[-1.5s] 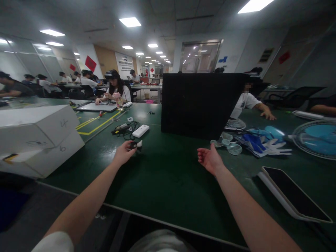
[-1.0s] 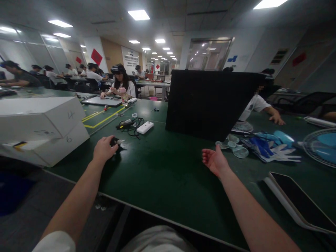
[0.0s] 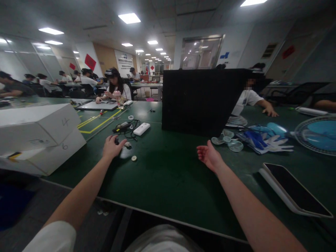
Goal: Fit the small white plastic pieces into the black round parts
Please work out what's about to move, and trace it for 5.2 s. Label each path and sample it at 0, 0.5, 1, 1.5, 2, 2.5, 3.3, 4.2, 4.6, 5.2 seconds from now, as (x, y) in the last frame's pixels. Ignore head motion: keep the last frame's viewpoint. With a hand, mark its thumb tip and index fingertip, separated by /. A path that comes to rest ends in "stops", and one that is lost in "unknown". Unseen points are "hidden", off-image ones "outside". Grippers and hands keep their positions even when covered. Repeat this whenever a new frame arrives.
black round plastic housing: (118, 142) (138, 141) (168, 153) (188, 152) (166, 142) (176, 146) (167, 153) (170, 158) stops
white plastic gear with shaft: (127, 145) (142, 140) (172, 149) (191, 144) (175, 142) (182, 146) (200, 155) stops
small white plastic gear disc: (134, 158) (134, 158) (134, 158) (134, 158) (134, 158) (134, 158) (172, 166) (173, 157) stops
left hand: (125, 140)/(118, 136) (145, 144)/(143, 136) (175, 158)/(172, 146) (191, 156)/(193, 149) (169, 142)/(167, 135) (176, 148)/(178, 144) (167, 144)/(169, 143) (172, 148)/(174, 147) stops
right hand: (208, 141)/(199, 147) (209, 141)/(199, 147) (207, 141)/(197, 148) (193, 147)/(193, 142) (187, 154)/(188, 154) (188, 156)/(188, 156) (173, 167)/(173, 168) (176, 159)/(172, 158) (174, 162)/(172, 156) (171, 168)/(169, 156)

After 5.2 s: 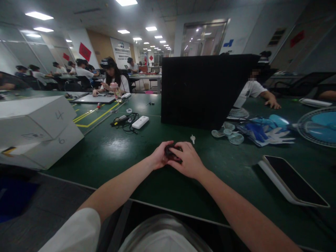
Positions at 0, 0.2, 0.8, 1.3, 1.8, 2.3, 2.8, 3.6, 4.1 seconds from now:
black round plastic housing: (171, 153) (173, 153) (176, 150) (167, 142) (174, 150) (173, 149) (172, 147) (170, 146) (137, 139)
white plastic gear with shaft: (193, 139) (193, 139) (193, 139) (187, 139) (180, 147) (178, 150) (179, 147) (176, 146) (143, 138)
small white plastic gear disc: (172, 150) (172, 151) (176, 150) (168, 142) (173, 150) (174, 150) (174, 148) (171, 147) hidden
left hand: (170, 141)/(175, 142) (170, 141)/(176, 143) (174, 157)/(176, 145) (168, 147)/(168, 138) (173, 154)/(175, 145) (174, 155)/(175, 146) (174, 152)/(175, 144) (174, 152)/(171, 143) (141, 143)/(139, 136)
right hand: (171, 161)/(169, 150) (172, 160)/(170, 145) (179, 155)/(178, 141) (189, 142)/(192, 143) (186, 146)/(185, 145) (183, 149)/(182, 150) (190, 141)/(184, 140) (213, 134)/(194, 137) (213, 134)/(195, 137)

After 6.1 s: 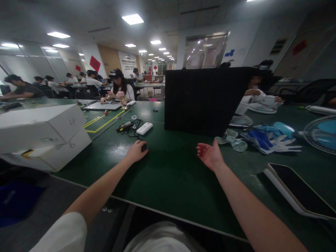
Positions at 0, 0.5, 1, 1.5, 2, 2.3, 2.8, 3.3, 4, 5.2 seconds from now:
black round plastic housing: (144, 147) (199, 160) (181, 145) (180, 153) (171, 149) (175, 152) (177, 156) (174, 151) (175, 152) (177, 154)
white plastic gear with shaft: hidden hidden (192, 161) (192, 161) (192, 161) (192, 161) (192, 161) (192, 161) (197, 148) (184, 153)
small white plastic gear disc: hidden hidden (186, 159) (186, 159) (186, 159) (185, 155) (178, 157) (174, 151) (175, 153) (177, 154)
left hand: (149, 149)/(147, 142) (203, 164)/(198, 156) (174, 136)/(182, 139) (179, 160)/(178, 143) (169, 152)/(170, 143) (172, 155)/(174, 147) (179, 163)/(180, 153) (173, 156)/(173, 146) (174, 157)/(174, 147) (178, 159)/(178, 150)
right hand: (216, 140)/(201, 143) (217, 140)/(202, 143) (189, 151)/(190, 145) (185, 160)/(182, 149) (185, 161)/(182, 155) (185, 156)/(184, 153) (180, 161)/(181, 159) (191, 153)/(196, 154) (196, 150)/(196, 148) (190, 149)/(187, 149)

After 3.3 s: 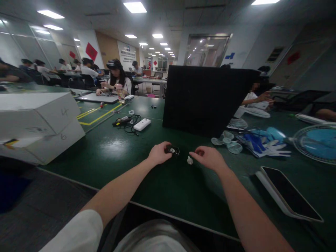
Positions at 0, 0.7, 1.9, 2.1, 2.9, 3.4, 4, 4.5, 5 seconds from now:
black round plastic housing: (173, 150) (173, 150) (175, 152) (174, 151) (171, 150) (121, 140) (120, 143) (125, 143) (179, 150)
white plastic gear with shaft: (190, 160) (195, 147) (182, 152) (180, 152) (178, 150) (126, 140) (128, 141) (129, 143) (152, 153)
small white plastic gear disc: (172, 150) (173, 151) (175, 153) (175, 152) (173, 150) hidden hidden (128, 151) (147, 139)
left hand: (171, 154)/(171, 145) (171, 155)/(172, 145) (176, 158)/(176, 148) (174, 156)/(174, 148) (174, 153)/(172, 145) (124, 140)/(121, 134) (122, 143)/(121, 137) (133, 143)/(129, 138) (182, 152)/(180, 148)
right hand: (190, 152)/(194, 154) (194, 149)/(194, 148) (189, 148)/(186, 148) (218, 140)/(203, 143) (223, 142)/(208, 143) (222, 141)/(207, 143) stops

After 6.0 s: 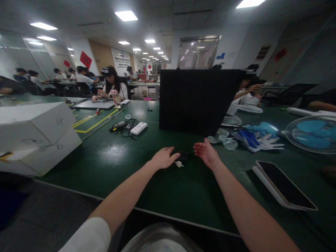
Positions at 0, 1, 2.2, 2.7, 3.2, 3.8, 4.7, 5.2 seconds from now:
black round plastic housing: (180, 156) (179, 155) (157, 144) (165, 151) (166, 154) (162, 149) (167, 156) (167, 157)
white plastic gear with shaft: (179, 164) (179, 164) (179, 164) (179, 164) (181, 160) (182, 155) (175, 159) (197, 176)
small white plastic gear disc: hidden hidden (169, 153) (172, 149) (166, 154) (162, 150) (167, 156) (167, 157)
left hand: (177, 154)/(174, 148) (175, 156)/(178, 151) (158, 148)/(158, 141) (165, 156)/(166, 147) (167, 159)/(167, 149) (161, 153)/(161, 145) (166, 160)/(168, 151) (166, 161)/(168, 151)
right hand: (204, 139)/(196, 144) (178, 159)/(175, 147) (173, 155)/(168, 153) (174, 152)/(174, 151) (171, 159)/(169, 155) (182, 158)/(180, 153) (176, 156)/(175, 156) (185, 169)/(189, 162)

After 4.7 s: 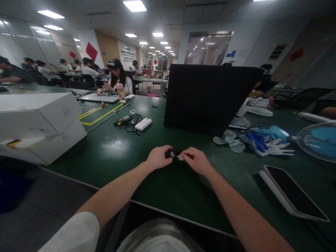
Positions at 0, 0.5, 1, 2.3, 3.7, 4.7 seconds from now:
black round plastic housing: (172, 154) (172, 155) (173, 155) (171, 152) (159, 148) (117, 138)
white plastic gear with shaft: (181, 157) (202, 176) (202, 173) (178, 153) (166, 148) (123, 136)
small white plastic gear disc: (172, 154) (173, 155) (173, 155) (173, 153) (161, 148) hidden
left hand: (171, 158)/(173, 149) (171, 159)/(173, 149) (171, 159)/(173, 149) (173, 157)/(173, 148) (162, 152)/(162, 144) (121, 140)/(117, 134)
right hand: (182, 155)/(181, 155) (190, 168)/(195, 162) (199, 170)/(196, 168) (216, 140)/(198, 142) (200, 143)/(196, 145) (199, 146)/(198, 145)

